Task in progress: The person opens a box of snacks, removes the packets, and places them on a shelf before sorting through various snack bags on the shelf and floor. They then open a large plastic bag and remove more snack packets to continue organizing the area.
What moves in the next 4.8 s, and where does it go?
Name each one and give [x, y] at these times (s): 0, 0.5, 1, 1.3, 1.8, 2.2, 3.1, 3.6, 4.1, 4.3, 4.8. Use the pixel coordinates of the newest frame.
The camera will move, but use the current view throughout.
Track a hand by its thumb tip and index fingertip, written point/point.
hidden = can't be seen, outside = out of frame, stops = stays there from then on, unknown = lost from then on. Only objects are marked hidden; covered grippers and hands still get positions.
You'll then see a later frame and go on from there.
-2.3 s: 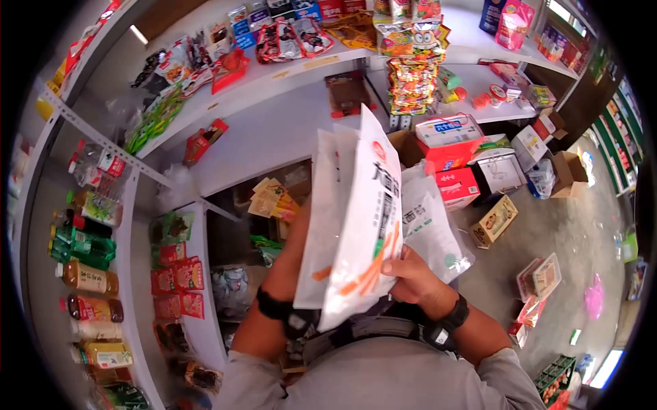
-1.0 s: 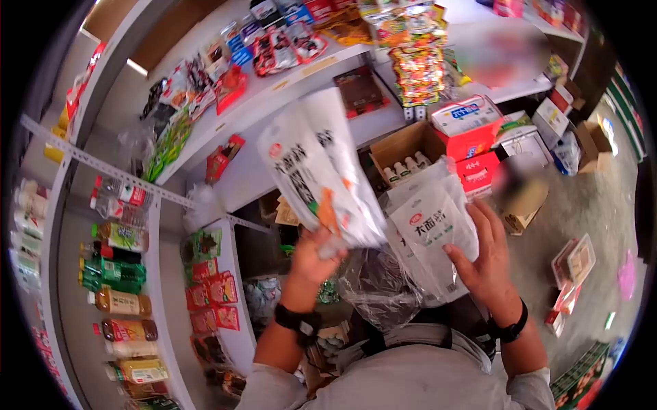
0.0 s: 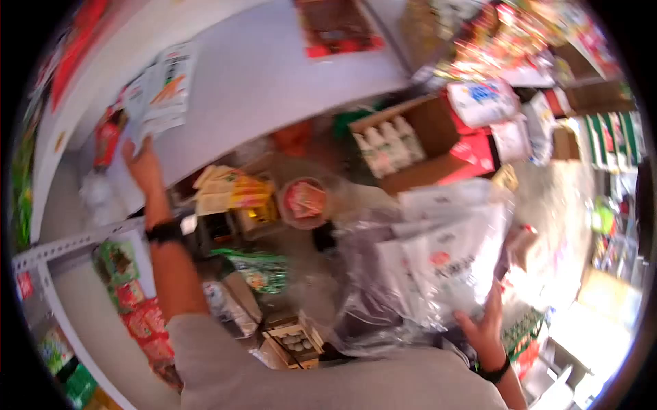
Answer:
second bunch of white snack packets: [447, 261] [459, 298] [460, 359] [451, 360] [450, 377] [441, 368] outside outside [285, 346] [263, 334] [237, 340]
clear plastic bag: [411, 272] [393, 275] [393, 293] [388, 288] [374, 286] [361, 276] [550, 245] [485, 279] stops
left hand: [146, 136]/[137, 136] [395, 298]/[385, 278] [465, 364]/[467, 333] [460, 367]/[456, 339] [459, 396]/[458, 369] [439, 375]/[435, 356] outside outside [231, 323]/[235, 312] [211, 311]/[217, 298] [188, 319]/[189, 305]
right hand: [456, 314]/[490, 277] [471, 317]/[491, 264] [483, 357]/[463, 334] [500, 337]/[471, 320] [507, 314]/[485, 319] [498, 318]/[476, 329] [572, 290]/[580, 291] outside [312, 382]/[291, 342] [282, 354]/[268, 329] [245, 368]/[233, 339]

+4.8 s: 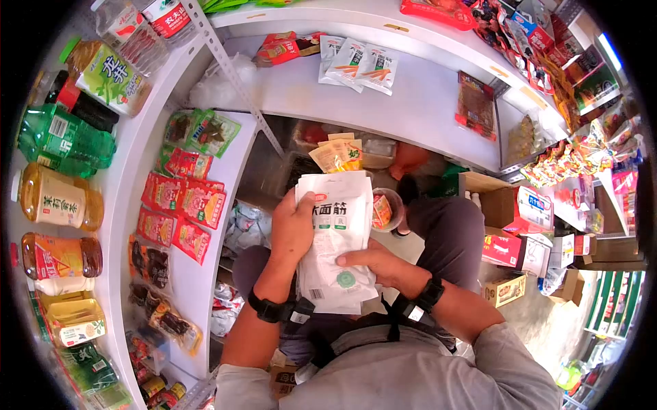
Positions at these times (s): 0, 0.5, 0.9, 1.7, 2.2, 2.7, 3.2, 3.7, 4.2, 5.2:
first bunch of white snack packets: [358, 65] [358, 65] [358, 65] [358, 65] [358, 65] [358, 65] [358, 65] [337, 74] [332, 70] [326, 61]
second bunch of white snack packets: [335, 241] [464, 278] [606, 300] [352, 115] [360, 107] [362, 104] [367, 102] [375, 101] [389, 97] [398, 96]
red coffee packet: [284, 48] [284, 48] [284, 48] [284, 48] [278, 54] [271, 62] [284, 60] stops
left hand: [311, 195]/[313, 190] [280, 314]/[284, 295] unknown
right hand: [338, 261]/[326, 241] [474, 310]/[464, 281] [589, 335]/[595, 311] [375, 131]/[352, 124] [370, 108]/[364, 111] [372, 110]/[364, 111] [377, 109]/[370, 110] [383, 109]/[377, 108] [397, 99]/[392, 101] [410, 94]/[399, 97]

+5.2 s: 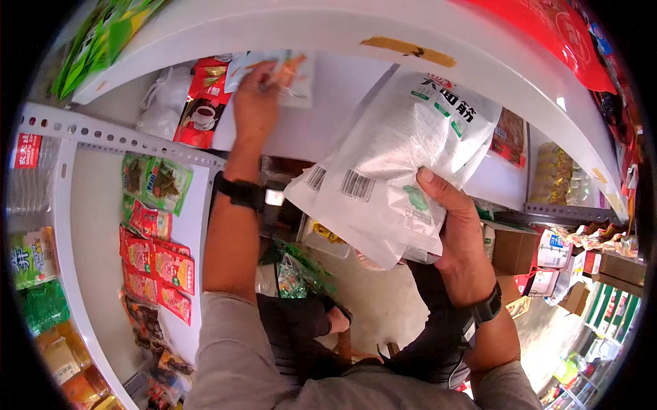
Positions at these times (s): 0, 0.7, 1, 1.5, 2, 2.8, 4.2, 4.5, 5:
first bunch of white snack packets: [281, 77] [327, 61] stops
second bunch of white snack packets: [400, 164] [339, 173] [257, 115] [239, 89] [208, 88] [383, 168] [417, 176] [418, 184] [404, 179]
small stack of white snack packets: hidden hidden hidden [271, 98] [267, 99] [267, 99] [246, 82] [216, 103] [254, 105]
left hand: [277, 80]/[275, 63] [323, 199]/[332, 168] [248, 130]/[249, 115] [257, 116]/[218, 98] [209, 119]/[195, 105] [327, 183]/[337, 168] [249, 103]/[229, 93] [196, 106]/[199, 103] [240, 112]/[218, 98]
right hand: [424, 171]/[404, 156] [352, 189]/[346, 173] [324, 189]/[341, 165] [334, 210]/[336, 186] [308, 278]/[310, 248] [392, 188]/[370, 184] [414, 199]/[391, 179] [414, 209]/[390, 186] [400, 207]/[377, 182]

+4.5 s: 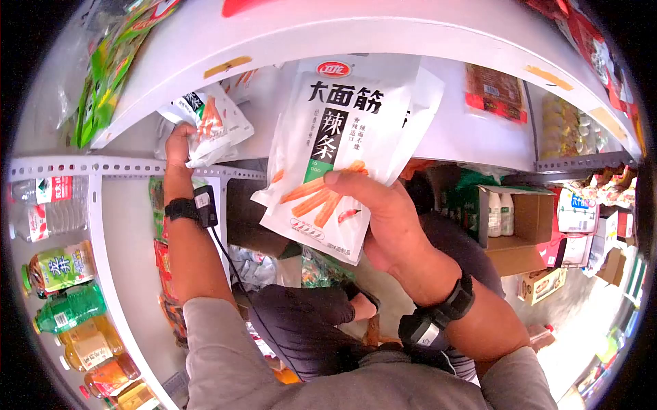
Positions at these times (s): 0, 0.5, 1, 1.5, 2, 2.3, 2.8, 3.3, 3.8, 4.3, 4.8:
second bunch of white snack packets: [341, 154] [332, 152] [329, 153] [323, 157] [229, 86] [257, 82] [249, 57] stops
small stack of white snack packets: [210, 123] [243, 117] [241, 100] [241, 123] stops
left hand: [194, 129]/[197, 126] [232, 126]/[211, 118] [256, 106]/[234, 100] [295, 202]/[305, 174] [219, 73]/[215, 68] [261, 74]/[245, 62] [296, 220]/[293, 206] [327, 353]/[323, 342] [396, 337]/[404, 323] [469, 325]/[479, 307] [482, 322]/[482, 304]
right hand: [333, 176]/[321, 161] [320, 178]/[311, 161] [314, 183]/[307, 172] [316, 182]/[312, 174] [305, 198]/[312, 184] [303, 202]/[308, 190] [321, 224]/[314, 219] [544, 361]/[537, 360] [499, 388]/[497, 384] [505, 382]/[502, 378] [512, 371]/[512, 368]

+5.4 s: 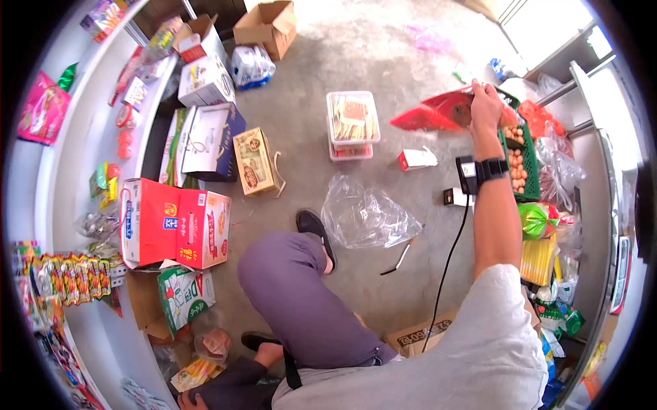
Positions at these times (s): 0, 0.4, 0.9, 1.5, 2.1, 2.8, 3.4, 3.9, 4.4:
clear bag of red snack packets: [439, 113] [408, 216] outside outside [210, 409] outside outside outside outside
left hand: [197, 393]/[185, 391] outside/[185, 404] unknown
right hand: [474, 79]/[471, 88] [592, 316]/[580, 322] unknown

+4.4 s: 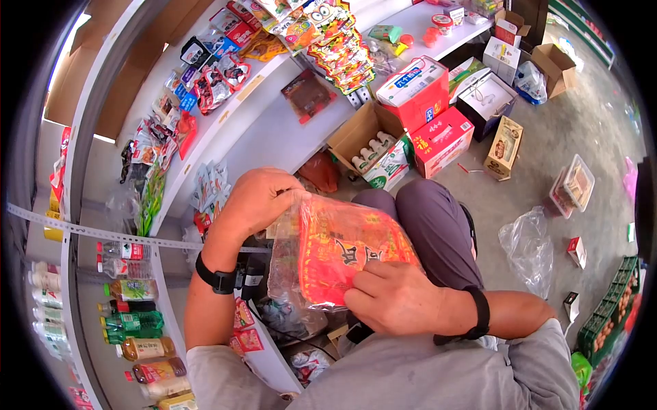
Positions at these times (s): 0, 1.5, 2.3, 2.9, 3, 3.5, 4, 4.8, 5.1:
clear bag of red snack packets: [347, 251] [435, 249] [438, 235] [430, 233] [432, 230] [439, 227] [418, 230] [399, 242] [403, 241]
left hand: [299, 195]/[298, 192] [408, 291]/[410, 286] [431, 291]/[430, 288] [378, 284]/[377, 281] [392, 279]/[388, 270] [382, 241]/[368, 250] [352, 217]/[346, 217] [322, 220]/[322, 229] [310, 218]/[313, 228]
right hand: [362, 307]/[366, 302] [443, 321]/[432, 326] [428, 300]/[431, 305] [438, 282]/[434, 301] [440, 278]/[433, 301] [444, 281]/[438, 303] [438, 290]/[435, 310] [442, 288]/[441, 308] [459, 288]/[457, 309]

